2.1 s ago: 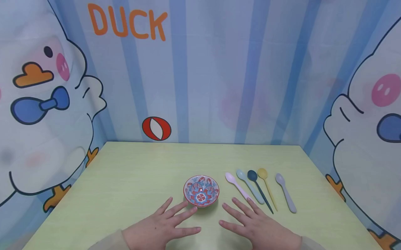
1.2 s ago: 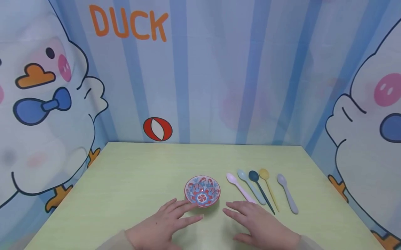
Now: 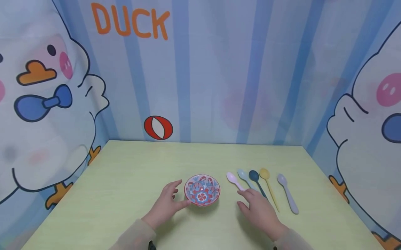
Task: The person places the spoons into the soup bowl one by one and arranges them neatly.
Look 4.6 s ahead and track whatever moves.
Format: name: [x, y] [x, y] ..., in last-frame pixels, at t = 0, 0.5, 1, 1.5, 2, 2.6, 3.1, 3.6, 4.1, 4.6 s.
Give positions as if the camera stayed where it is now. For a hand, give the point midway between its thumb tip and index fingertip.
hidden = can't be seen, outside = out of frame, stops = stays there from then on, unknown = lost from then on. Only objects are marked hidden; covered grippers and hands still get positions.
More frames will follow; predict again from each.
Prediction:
pink plastic spoon: [239, 186] [239, 186] [239, 186] [241, 187] [239, 186] [237, 187] [235, 186] [235, 181] [234, 174] [234, 172]
right hand: [234, 191] [237, 187] [239, 186] [242, 190] [241, 191] [239, 193] [236, 190] [236, 183] [237, 174] [239, 166]

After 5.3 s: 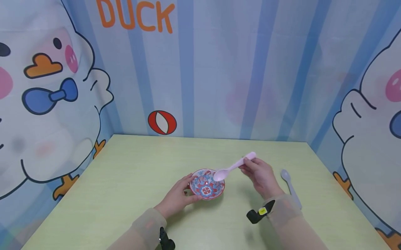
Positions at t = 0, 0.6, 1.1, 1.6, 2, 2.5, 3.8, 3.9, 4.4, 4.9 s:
pink plastic spoon: [235, 166] [224, 167] [214, 168] [208, 171] [206, 172] [205, 175] stops
right hand: [239, 156] [226, 153] [214, 153] [207, 152] [204, 154] [202, 156] [207, 156] [208, 155] [219, 156] [232, 160]

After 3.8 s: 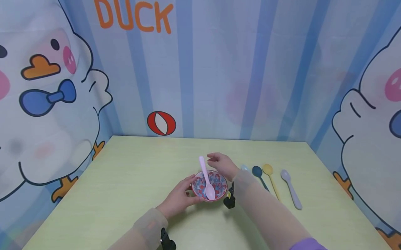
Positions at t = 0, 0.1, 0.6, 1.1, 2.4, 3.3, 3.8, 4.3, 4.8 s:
light blue plastic spoon: [244, 167] [244, 167] [244, 167] [244, 167] [244, 167] [254, 182] stops
right hand: [206, 156] [208, 156] [218, 156] [231, 160] [255, 178] [255, 185] [253, 186] [253, 188] [251, 189]

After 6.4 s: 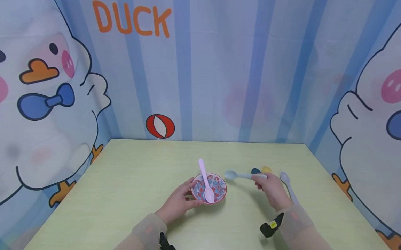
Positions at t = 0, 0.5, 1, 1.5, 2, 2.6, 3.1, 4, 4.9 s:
light blue plastic spoon: [246, 176] [249, 178] [249, 178] [249, 177] [247, 174] [241, 167] [234, 165] [224, 168] [219, 171]
right hand: [248, 173] [250, 167] [250, 166] [251, 164] [248, 160] [242, 153] [235, 151] [225, 153] [219, 156]

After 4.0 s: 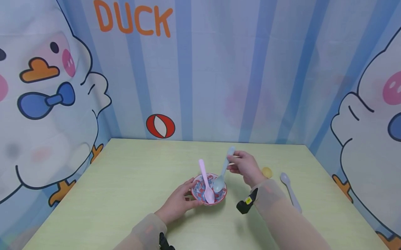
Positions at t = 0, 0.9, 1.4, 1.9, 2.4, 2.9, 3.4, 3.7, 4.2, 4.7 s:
light blue plastic spoon: [224, 169] [220, 171] [217, 174] [214, 177] [210, 180] [209, 180] stops
right hand: [225, 153] [219, 156] [216, 159] [213, 162] [210, 162] [208, 163] [205, 166] [207, 165] [212, 165] [219, 165]

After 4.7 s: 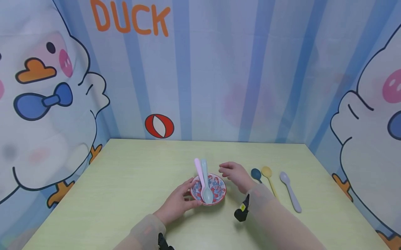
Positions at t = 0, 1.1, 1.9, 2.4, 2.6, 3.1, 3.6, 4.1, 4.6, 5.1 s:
right hand: [218, 164] [244, 167] [259, 178] [264, 186] [264, 188] [264, 193] [264, 193] [262, 188] [266, 181] [268, 176]

